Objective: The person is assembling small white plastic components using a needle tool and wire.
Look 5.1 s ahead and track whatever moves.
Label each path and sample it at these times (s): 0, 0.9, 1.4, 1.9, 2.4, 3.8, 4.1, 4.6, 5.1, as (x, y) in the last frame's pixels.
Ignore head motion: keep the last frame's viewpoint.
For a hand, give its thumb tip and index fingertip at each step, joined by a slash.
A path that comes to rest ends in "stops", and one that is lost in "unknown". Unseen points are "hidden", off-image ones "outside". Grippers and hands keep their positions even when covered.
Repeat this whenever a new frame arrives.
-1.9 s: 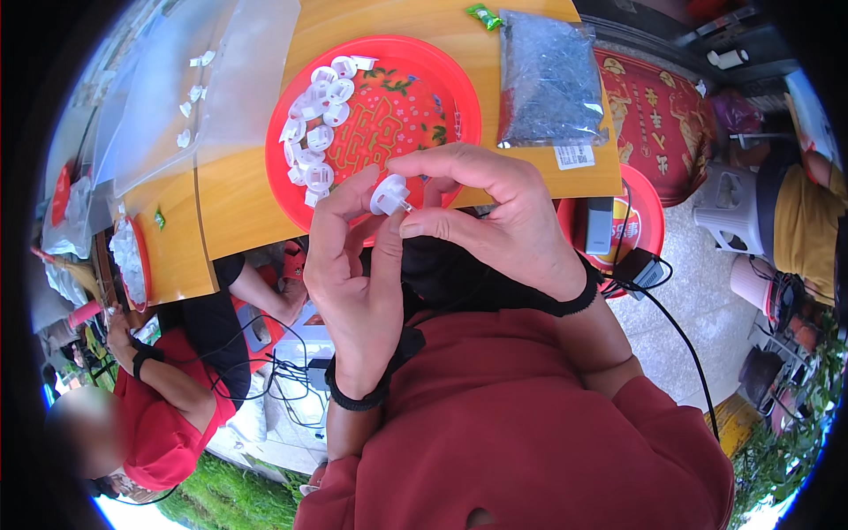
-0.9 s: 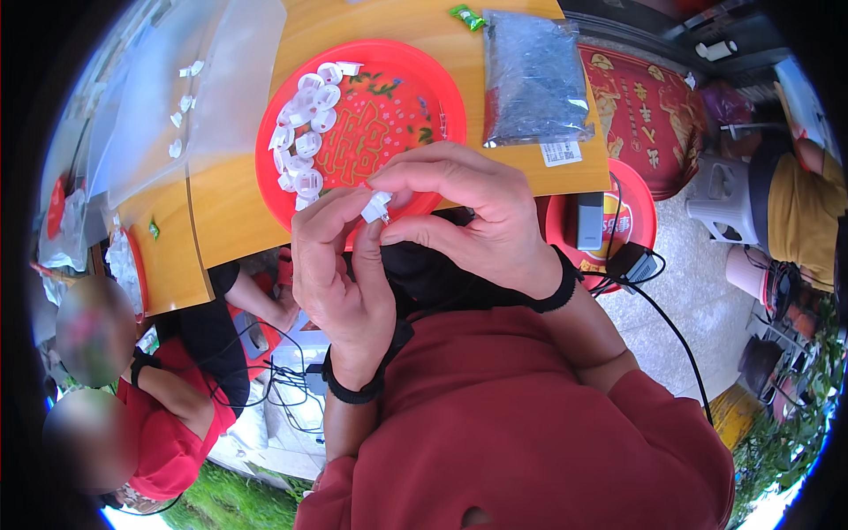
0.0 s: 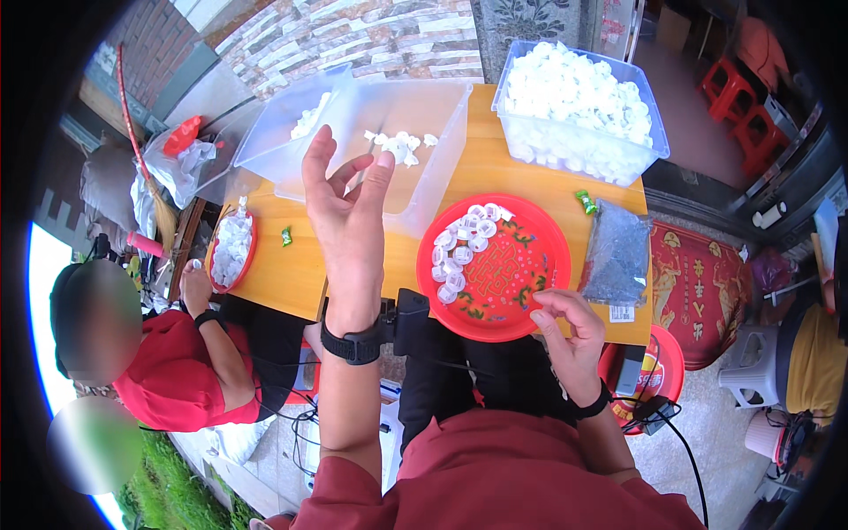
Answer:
white plastic cap: (504, 213) (509, 230) (486, 286) (486, 286) (485, 295) (494, 299) (490, 298) (500, 294) (515, 295)
thin metal wire pin: hidden hidden hidden hidden hidden (489, 289) (511, 287) (515, 288) (519, 291)
left hand: (376, 155)/(359, 138) outside/(235, 529) outside (468, 294)/(466, 279) (480, 304)/(480, 287) (481, 288)/(485, 293) (480, 306)/(476, 291) (496, 309)/(485, 296) (493, 310)/(491, 294)
right hand: (537, 311)/(542, 298) (511, 238)/(503, 229) (520, 238)/(519, 231) (549, 256)/(552, 256) (550, 261)/(554, 264) (499, 297)/(499, 291) (524, 289)/(522, 281) (527, 294)/(527, 288) (526, 297)/(527, 290)

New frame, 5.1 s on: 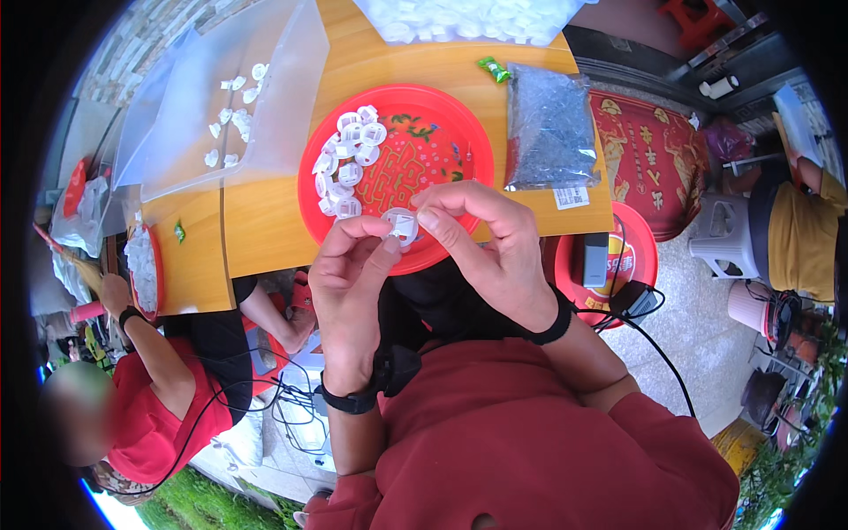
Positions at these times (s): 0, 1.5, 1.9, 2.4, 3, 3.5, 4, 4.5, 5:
white plastic cap: (400, 227) (370, 217) (381, 215) (383, 216) (379, 218) (376, 220) (375, 222) (381, 223) (410, 229)
thin metal wire pin: (415, 212) (402, 219) (397, 218) (396, 218) (397, 218) (391, 219) (390, 219) (391, 221) (411, 247)
left hand: (392, 244)/(381, 225) (375, 236)/(363, 204) (367, 237)/(362, 213) (376, 239)/(361, 217) (384, 239)/(355, 221) (380, 238)/(355, 226) (382, 237)/(355, 229) (386, 241)/(360, 227) (399, 253)/(377, 225)
right hand: (426, 218)/(426, 207) (419, 225)/(426, 219) (415, 225)/(427, 220) (414, 223)/(425, 221) (413, 212)/(417, 229) (412, 209)/(411, 229) (414, 210)/(406, 233) (407, 221)/(416, 238) (413, 260)/(413, 201)

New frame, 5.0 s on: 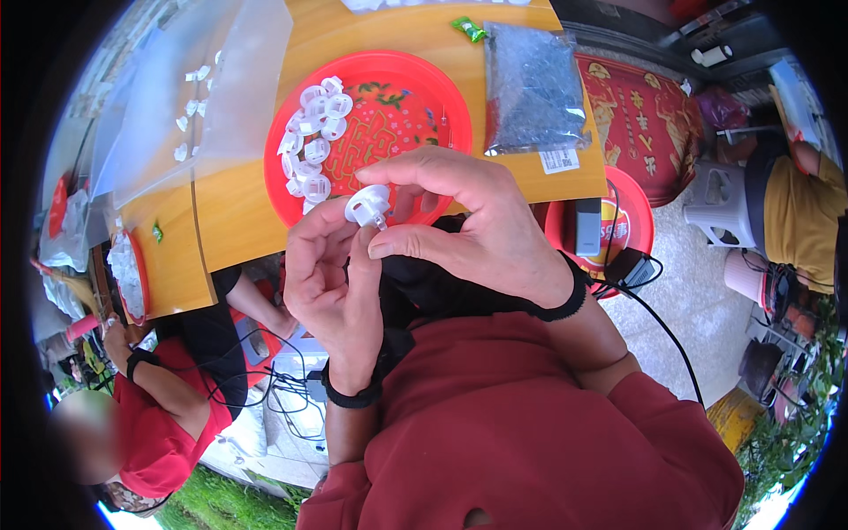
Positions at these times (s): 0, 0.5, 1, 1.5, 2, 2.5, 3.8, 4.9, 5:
white plastic cap: (367, 205) (374, 218) (371, 227) (367, 231) (375, 230) (258, 162) hidden hidden hidden
white plastic cap: (339, 105) (339, 105) (339, 105) (339, 105) (339, 105) (339, 105) hidden (362, 121) (358, 124)
thin metal wire pin: (380, 224) (386, 232) (384, 242) hidden hidden hidden hidden hidden hidden
left hand: (368, 231)/(342, 203) (366, 243)/(345, 210) (369, 245)/(339, 219) (362, 238)/(342, 221) (368, 235)/(352, 215) (262, 187)/(245, 169) (342, 108)/(347, 98) (346, 130)/(349, 130) (342, 130)/(347, 130)
right hand: (381, 239)/(378, 172) (392, 251)/(381, 190) (388, 261)/(376, 193) (385, 254)/(375, 207) (386, 256)/(378, 208) (416, 195)/(424, 143) (422, 95)/(428, 103) (397, 135)/(383, 127) (394, 133)/(381, 125)

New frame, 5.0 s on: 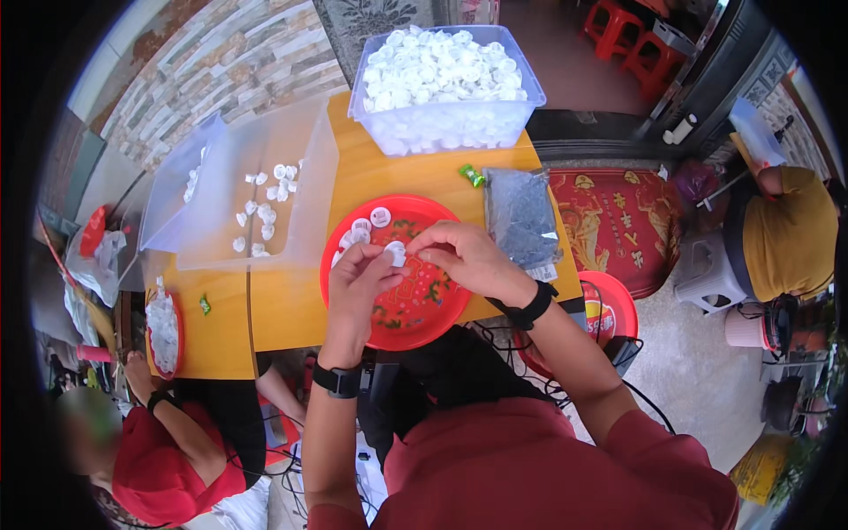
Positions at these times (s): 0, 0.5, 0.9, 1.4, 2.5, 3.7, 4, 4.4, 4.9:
white plastic cap: (395, 254) (392, 302) (398, 303) stops
left hand: (383, 258)/(386, 257) (380, 304)/(383, 285) (400, 314)/(391, 291) (400, 314)/(391, 292) (406, 316)/(390, 298) stops
right hand: (420, 262)/(410, 256) (410, 299)/(404, 291) (422, 292)/(418, 283) (425, 297)/(428, 286) (420, 307)/(428, 294) (422, 312)/(428, 302) stops

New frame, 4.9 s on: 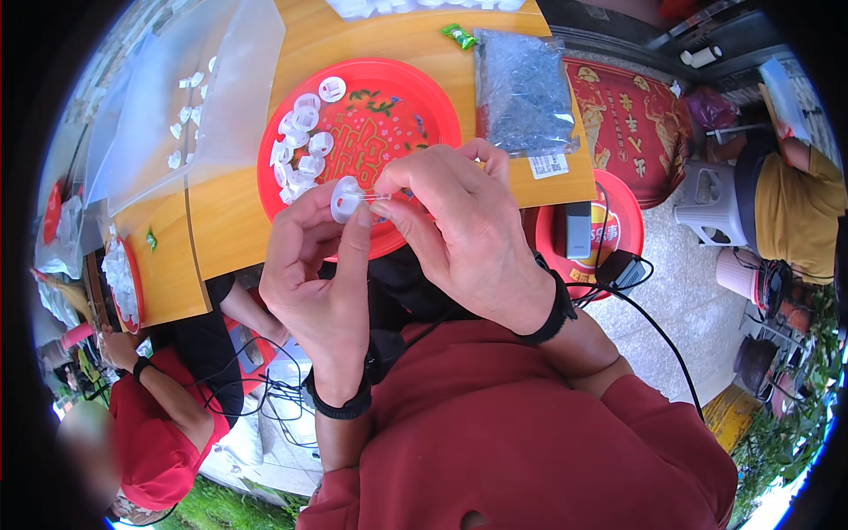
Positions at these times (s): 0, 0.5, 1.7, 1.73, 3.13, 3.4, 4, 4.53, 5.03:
white plastic cap: (347, 200) (349, 200) (346, 204) (347, 203) (378, 210) (380, 210) (379, 217) (375, 206) hidden
thin metal wire pin: (372, 197) (369, 202) (367, 201) (370, 201) (395, 223) (392, 220) (390, 228) hidden hidden
left hand: (364, 211)/(338, 188) (361, 214)/(336, 189) (360, 217)/(336, 195) (360, 218)/(336, 194) (379, 228)/(362, 201) (378, 227)/(365, 200) (372, 232)/(365, 208) (364, 222)/(359, 197) (201, 93)/(177, 68)
right hand: (389, 206)/(390, 196) (395, 212)/(386, 197) (393, 213)/(381, 195) (393, 214)/(380, 195) (400, 240)/(388, 187) (398, 234)/(390, 190) (396, 239)/(386, 196) (386, 239)/(377, 175) (439, 166)/(443, 144)

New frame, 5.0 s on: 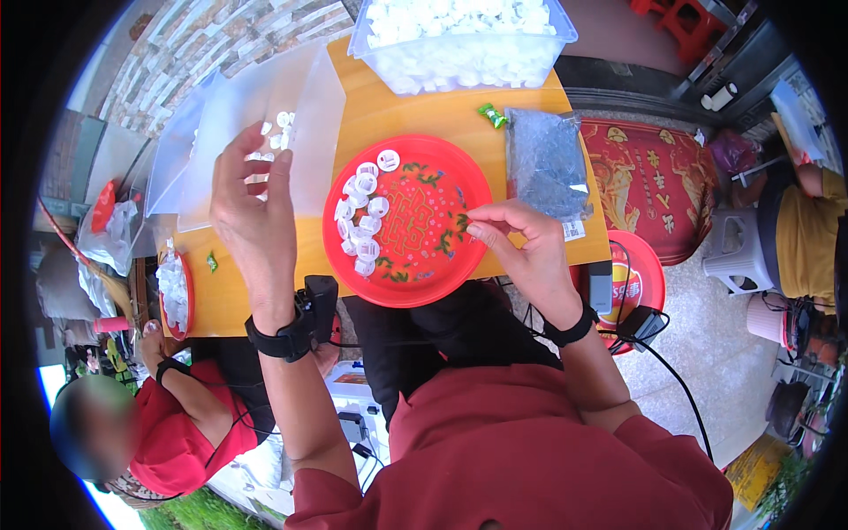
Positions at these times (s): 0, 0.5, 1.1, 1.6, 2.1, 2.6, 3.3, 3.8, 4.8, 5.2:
white plastic cap: (388, 160) (385, 189) (381, 225) (380, 266) (394, 267) (395, 266) (404, 260) (411, 256) stops
thin metal wire pin: hidden hidden hidden hidden (418, 254) (420, 257) (424, 259) (436, 254) (425, 260) (427, 259)
left hand: (283, 154)/(261, 127) (394, 174)/(397, 162) (381, 230)/(378, 204) (376, 270)/(378, 243) (388, 270)/(394, 247) (410, 257)/(410, 248) (411, 263)/(419, 257) (419, 271)/(403, 233) stops
right hand: (472, 232)/(476, 214) (479, 211)/(483, 210) (464, 194)/(466, 192) (437, 207)/(442, 210) (428, 251)/(423, 235) (433, 261)/(429, 227) (441, 262)/(440, 252) (451, 261)/(457, 250) (443, 267)/(447, 258) (441, 268)/(445, 255)

